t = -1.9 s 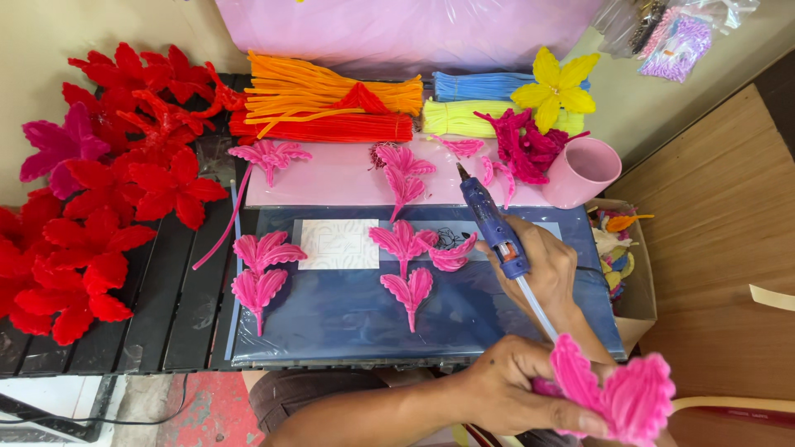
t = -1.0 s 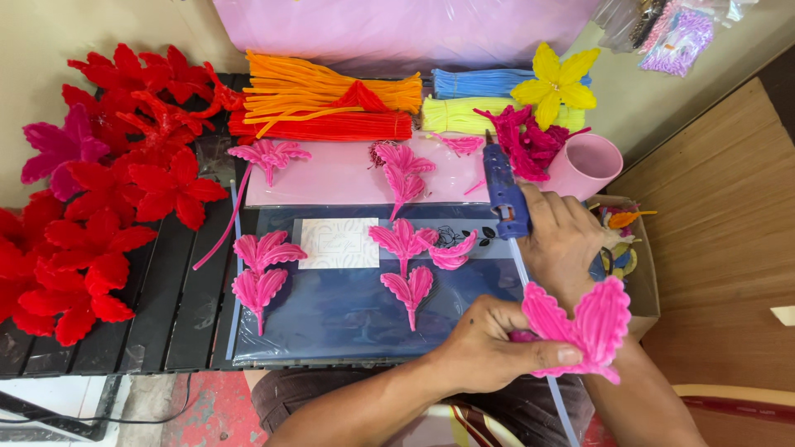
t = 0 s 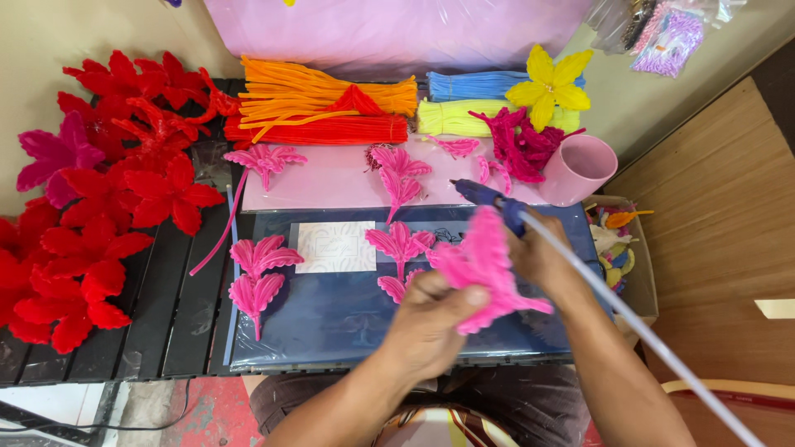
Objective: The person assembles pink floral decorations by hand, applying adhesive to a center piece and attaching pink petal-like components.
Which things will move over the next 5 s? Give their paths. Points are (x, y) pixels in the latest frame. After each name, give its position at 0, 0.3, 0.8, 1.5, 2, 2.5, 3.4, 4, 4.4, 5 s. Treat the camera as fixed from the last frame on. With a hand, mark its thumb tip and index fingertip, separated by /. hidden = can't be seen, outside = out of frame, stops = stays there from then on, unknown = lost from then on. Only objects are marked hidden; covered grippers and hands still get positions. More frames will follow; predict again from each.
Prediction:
blue hot glue gun: (494, 202) (541, 228) (521, 242) (515, 242) (527, 241) (547, 241) (516, 239) (513, 212) (520, 202) (572, 209)
pink three-petal flower piece: (482, 273) (401, 223) (408, 223) (405, 223) (368, 226) (634, 367) (604, 334) (561, 313) (558, 322) (368, 265)
left hand: (483, 295)/(482, 279) (406, 229)/(407, 226) (409, 224)/(411, 232) (406, 223)/(410, 231) (370, 237)/(384, 235) (626, 393)/(624, 376) (607, 354)/(589, 376) (563, 329)/(558, 340) (556, 348)/(565, 332) (371, 264)/(368, 269)
right hand: (497, 225)/(499, 230) (541, 244)/(522, 267) (529, 258)/(517, 277) (525, 257)/(514, 286) (518, 258)/(529, 268) (519, 258)/(522, 248) (504, 241)/(528, 222) (531, 226)/(533, 197) (509, 229)/(529, 201) (547, 228)/(530, 242)

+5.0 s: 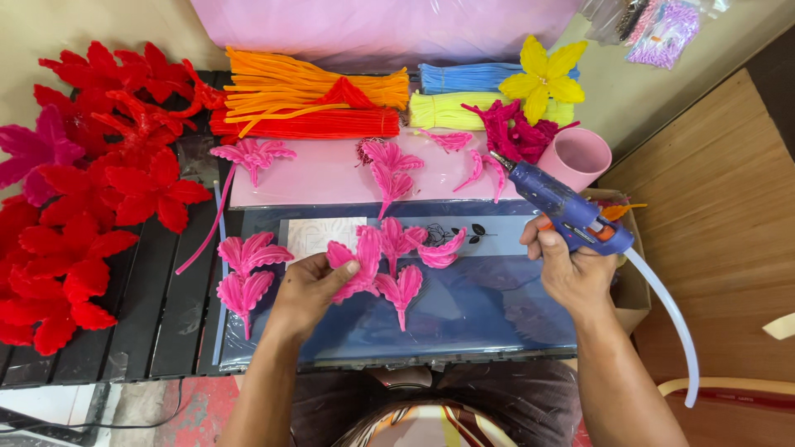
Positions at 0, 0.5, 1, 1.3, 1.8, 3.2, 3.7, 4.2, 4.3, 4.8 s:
blue hot glue gun: (563, 206) (538, 224) (521, 236) (525, 250) (521, 242) (527, 232) (523, 245) (499, 272) (493, 276) (490, 273)
pink three-petal flower piece: (356, 264) (350, 264) (336, 267) (336, 267) (336, 267) (336, 267) (344, 282) (351, 278) (360, 275) (380, 267)
left hand: (360, 263)/(358, 268) (342, 253)/(321, 251) (583, 338)/(612, 324) (588, 341)/(608, 345) (587, 332)/(590, 355) (387, 276)/(391, 264) (339, 290)/(337, 270) (342, 279)/(339, 273) (351, 272)/(348, 267) (370, 263)/(369, 258)
right hand: (537, 226)/(521, 240) (516, 238)/(527, 230) (596, 352)/(619, 353) (625, 318)/(630, 310) (508, 239)/(543, 236) (518, 254)/(520, 263) (522, 274)/(497, 253) (506, 295)/(477, 287) (501, 298)/(474, 294) (501, 288)/(479, 296)

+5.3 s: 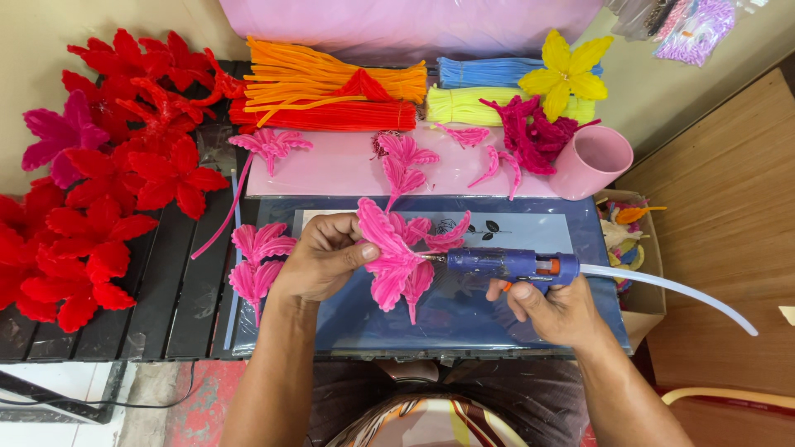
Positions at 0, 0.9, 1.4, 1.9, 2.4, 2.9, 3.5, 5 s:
blue hot glue gun: (507, 266) (625, 135) (622, 148) stops
pink three-petal flower piece: (390, 255) (369, 264) (371, 259) (402, 283) (376, 278) (262, 245) (315, 251) (413, 232)
pink two-petal flower piece: (417, 284) (417, 284) (417, 284) (417, 284) (417, 284) (417, 284) (405, 288) (470, 232)
left hand: (378, 251)/(377, 247) (351, 260)/(355, 258) (357, 255)/(357, 255) (390, 273)/(390, 269) (359, 282)/(378, 266) (263, 262)/(267, 264) (327, 269)/(325, 263) (420, 242)/(418, 255)
right hand: (512, 279)/(498, 291) (627, 142)/(645, 163) (620, 173)/(661, 158) (444, 302)/(427, 286) (412, 281)/(398, 279) (444, 205)/(446, 211) (421, 290)/(425, 289) (461, 231)/(467, 244)

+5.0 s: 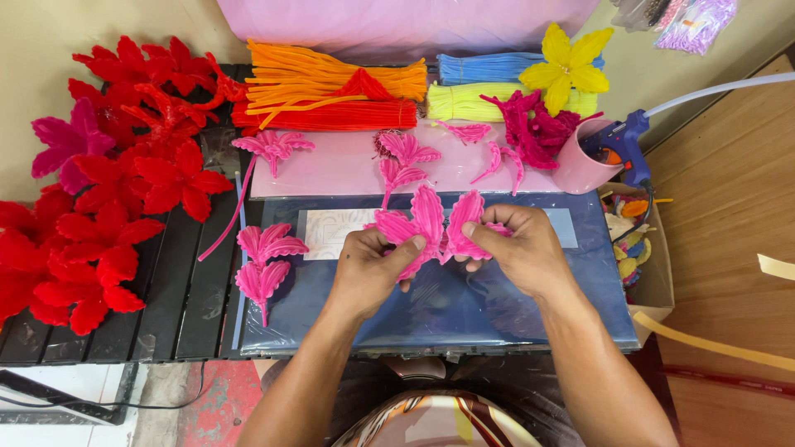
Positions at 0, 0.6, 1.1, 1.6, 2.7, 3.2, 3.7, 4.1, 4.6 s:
pink three-petal flower piece: (415, 230) (412, 224) (417, 225) (419, 224) (422, 221) (424, 218) stops
pink two-petal flower piece: (470, 228) (475, 222) (472, 224) (473, 224) (479, 219) (483, 215) stops
left hand: (423, 240)/(420, 253) (418, 236)/(418, 245) (426, 238)/(428, 246) (428, 237)/(429, 245) (431, 240)/(434, 244) (438, 239)/(439, 240) stops

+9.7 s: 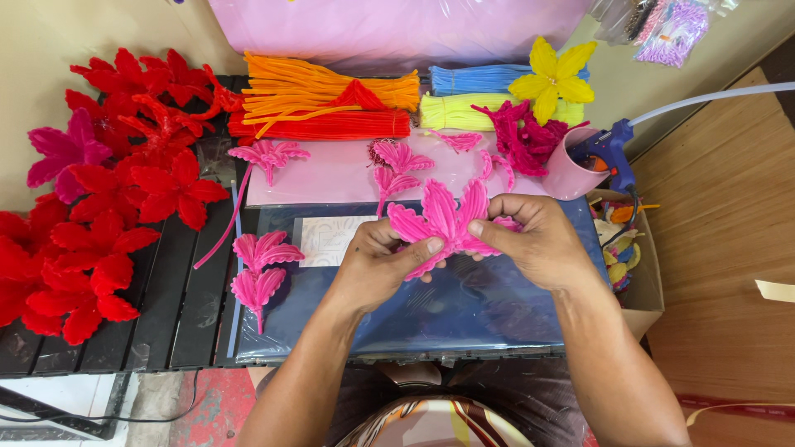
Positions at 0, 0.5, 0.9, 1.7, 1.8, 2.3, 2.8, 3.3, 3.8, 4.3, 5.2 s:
pink three-petal flower piece: (425, 223) (425, 224) (428, 227) (421, 227) (422, 224) (393, 203) (326, 166) stops
pink two-petal flower piece: (477, 220) (477, 220) (476, 222) (471, 233) (470, 232) (434, 224) (357, 164) stops
pink two-petal flower piece: (402, 158) (402, 158) (402, 158) (402, 158) (402, 158) (402, 158) (402, 158) (402, 158) (402, 158) (459, 142) (481, 193)
pink two-petal flower piece: (393, 183) (393, 183) (393, 183) (393, 183) (393, 183) (393, 183) (393, 183) (393, 183) (393, 183) (393, 183) (498, 229)
left hand: (441, 244)/(443, 243) (441, 246)/(443, 244) (443, 246)/(445, 245) (376, 221)/(394, 228) (406, 248)/(404, 245) (402, 240)/(410, 245) (342, 193)/(349, 195) (342, 198)/(329, 205) (395, 143)/(383, 128) (433, 154)/(439, 146) (498, 263)/(496, 248)
right hand: (478, 225)/(481, 224) (474, 228)/(478, 230) (471, 231)/(476, 234) (466, 228)/(468, 240) (466, 225)/(467, 236) (445, 231)/(437, 240) (458, 247)/(449, 249) (482, 258)/(474, 258) (496, 257)/(486, 264) (501, 235)/(491, 239) (510, 263)/(512, 271)

